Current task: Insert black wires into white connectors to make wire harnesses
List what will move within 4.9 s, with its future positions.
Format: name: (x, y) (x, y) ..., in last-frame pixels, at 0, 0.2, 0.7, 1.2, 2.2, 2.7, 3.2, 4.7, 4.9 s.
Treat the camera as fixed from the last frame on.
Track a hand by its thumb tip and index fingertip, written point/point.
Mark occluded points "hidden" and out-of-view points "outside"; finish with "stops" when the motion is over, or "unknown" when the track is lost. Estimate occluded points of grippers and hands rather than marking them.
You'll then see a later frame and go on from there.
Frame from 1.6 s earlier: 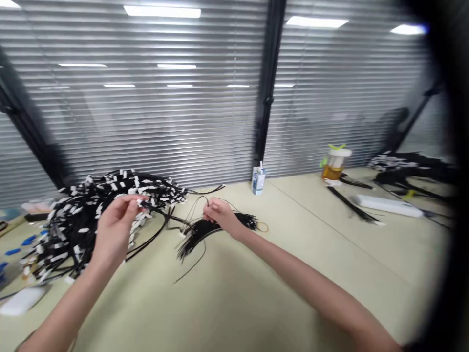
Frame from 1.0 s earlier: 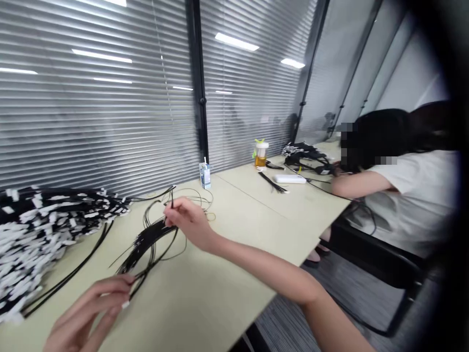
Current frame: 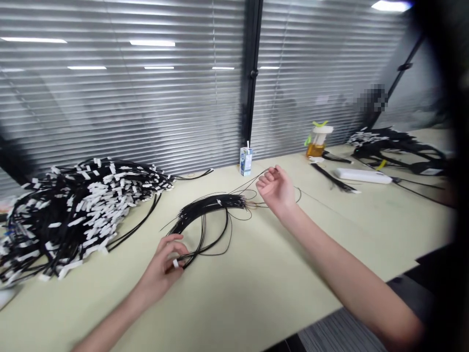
black wire harness with white connectors: (207, 242) (208, 242) (210, 242) (211, 243) (215, 244) (209, 243) (214, 232) (225, 269) (211, 300)
left hand: (182, 267)/(187, 257) (180, 264)/(182, 256) (180, 265)/(184, 255) (182, 262)/(184, 254) (180, 267)/(187, 268) (162, 244)/(156, 237) (180, 257)/(178, 244) (183, 257)/(191, 253) (183, 253)/(195, 254)
right hand: (278, 165)/(272, 171) (286, 164)/(280, 169) (287, 166)/(279, 169) (291, 167)/(279, 166) (233, 202)/(230, 200) (235, 204)/(228, 200) (244, 186)/(239, 184) (233, 197)/(231, 195) (209, 243)/(214, 239)

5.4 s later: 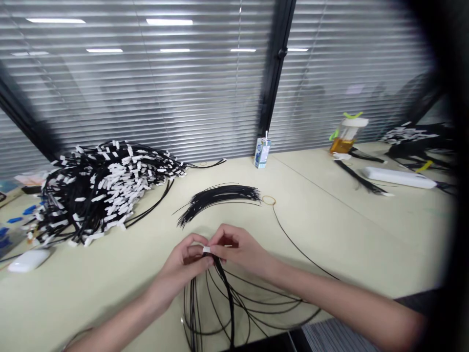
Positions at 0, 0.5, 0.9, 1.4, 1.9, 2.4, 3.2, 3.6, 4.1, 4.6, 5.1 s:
black wire harness with white connectors: (220, 298) (218, 300) (224, 286) (210, 247) (225, 236) (230, 242) (231, 251) (234, 229) (234, 233) stops
single black wire: (297, 247) (297, 247) (297, 247) (297, 247) (297, 247) (297, 246) (258, 220) (245, 208) (246, 214) (249, 219) (243, 224)
left hand: (213, 257)/(211, 247) (208, 251)/(206, 243) (194, 237)/(198, 229) (171, 226)/(175, 211) (184, 228)/(185, 218) (189, 234)/(188, 225) (199, 244)/(200, 238) (201, 252)/(201, 245) (203, 258)/(202, 252) stops
right hand: (211, 250)/(215, 248) (211, 269)/(213, 273) (222, 242)/(221, 254) (246, 235)/(227, 226) (228, 218)/(229, 229) (266, 201)/(271, 197) (229, 217)/(225, 214) (215, 255)/(213, 255) (218, 261)/(217, 260) (220, 262)/(216, 261) (222, 266)/(213, 262)

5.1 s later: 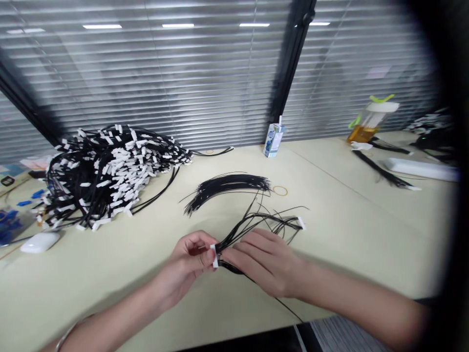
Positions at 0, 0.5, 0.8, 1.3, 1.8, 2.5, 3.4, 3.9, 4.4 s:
black wire harness with white connectors: (249, 225) (251, 226) (252, 226) (250, 228) (253, 231) (255, 230) (257, 231) (263, 235) (260, 247)
single black wire: (270, 215) (260, 221) (261, 221) (259, 210) (272, 217) (272, 222) (269, 215) (271, 218) hidden
left hand: (216, 252)/(214, 245) (217, 254)/(214, 249) (217, 256)/(214, 251) (219, 255)/(216, 249) (217, 260)/(216, 252) (219, 261)/(217, 254) (220, 260)/(218, 256) (217, 247)/(217, 244) (212, 238)/(214, 234)
right hand: (237, 259)/(227, 255) (240, 264)/(226, 257) (239, 267)/(228, 259) (240, 256)/(233, 253) (238, 263)/(232, 260) (239, 267)/(231, 260) (242, 273)/(228, 265) (241, 268)/(229, 259) (258, 196)/(262, 192)

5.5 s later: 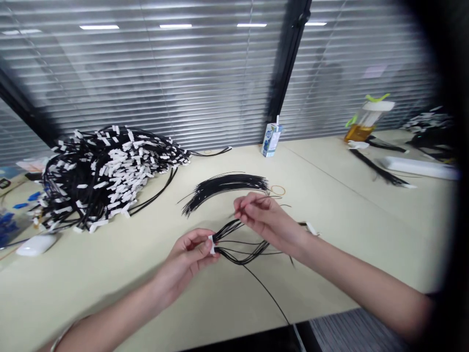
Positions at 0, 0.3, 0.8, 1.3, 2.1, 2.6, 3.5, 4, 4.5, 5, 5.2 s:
black wire harness with white connectors: (249, 249) (247, 243) (245, 242) (245, 235) (251, 240) (256, 250) (248, 245) stops
single black wire: (260, 199) (265, 220) (270, 227) (288, 251) (274, 257) hidden hidden hidden hidden hidden hidden
single black wire: hidden hidden hidden hidden hidden hidden (248, 213) (231, 210) (213, 201) (250, 229) (279, 265)
left hand: (212, 242)/(214, 235) (214, 247)/(214, 240) (214, 251)/(212, 243) (215, 253)/(213, 246) (212, 248)/(212, 242) (208, 244)/(210, 239) (216, 247)/(216, 241) (217, 249)/(215, 243) stops
right hand: (244, 207)/(240, 209) (229, 244)/(227, 241) (231, 247)/(228, 247) (231, 253)/(228, 253) (278, 165)/(270, 170) (263, 184)/(264, 184) (228, 246)/(230, 242) (225, 249)/(226, 248) (226, 246)/(227, 248) (226, 257)/(232, 255) (228, 260)/(233, 259)

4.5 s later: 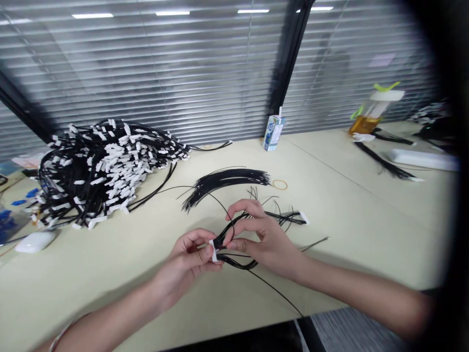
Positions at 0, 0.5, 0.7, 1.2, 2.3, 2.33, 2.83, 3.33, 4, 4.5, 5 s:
black wire harness with white connectors: (248, 239) (248, 239) (248, 238) (248, 238) (259, 227) (259, 225) (249, 237) (257, 240) stops
single black wire: (213, 196) (251, 225) (283, 263) (279, 259) (277, 263) (277, 258) hidden hidden hidden hidden hidden
left hand: (216, 247)/(214, 240) (216, 248)/(215, 241) (216, 248)/(214, 240) (217, 250)/(215, 242) (217, 246)/(216, 242) (217, 245)/(217, 241) (201, 230)/(202, 226) (209, 238)/(210, 232) stops
right hand: (226, 243)/(227, 245) (226, 254)/(232, 252) (228, 257)/(234, 256) (227, 253)/(227, 251) (225, 249)/(225, 252) (224, 247)/(225, 250) (273, 164)/(273, 164) (265, 181)/(266, 179) (263, 183)/(265, 180) (264, 184)/(267, 180) (264, 183)/(269, 181)

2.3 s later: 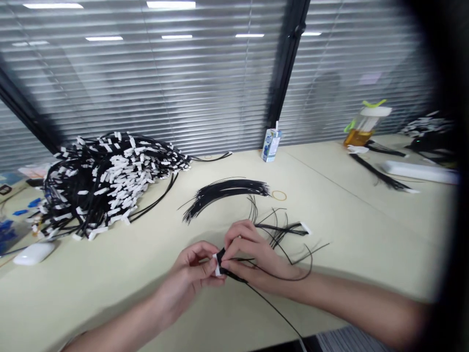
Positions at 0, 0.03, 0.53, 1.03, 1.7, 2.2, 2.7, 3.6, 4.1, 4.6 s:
black wire harness with white connectors: (260, 240) (260, 238) (250, 249) (258, 253) (259, 254) (260, 253) (260, 253) (260, 254) (259, 253) (253, 249)
single black wire: hidden hidden hidden hidden hidden hidden hidden (235, 178) (266, 157) (252, 203)
left hand: (219, 259)/(218, 254) (219, 258)/(219, 254) (203, 242)/(204, 238) (211, 251)/(212, 245) (210, 252)/(213, 246) (210, 252)/(212, 246) (211, 251)/(213, 246) (211, 251)/(213, 246) (211, 250)/(214, 246) (214, 250)/(214, 235)
right hand: (227, 262)/(227, 265) (226, 260)/(227, 263) (272, 177)/(273, 176) (265, 193)/(266, 190) (263, 195)/(265, 192) (264, 195)/(267, 191) (264, 195)/(269, 192) (259, 184)/(257, 185) (272, 174)/(266, 173) (248, 209)/(248, 211)

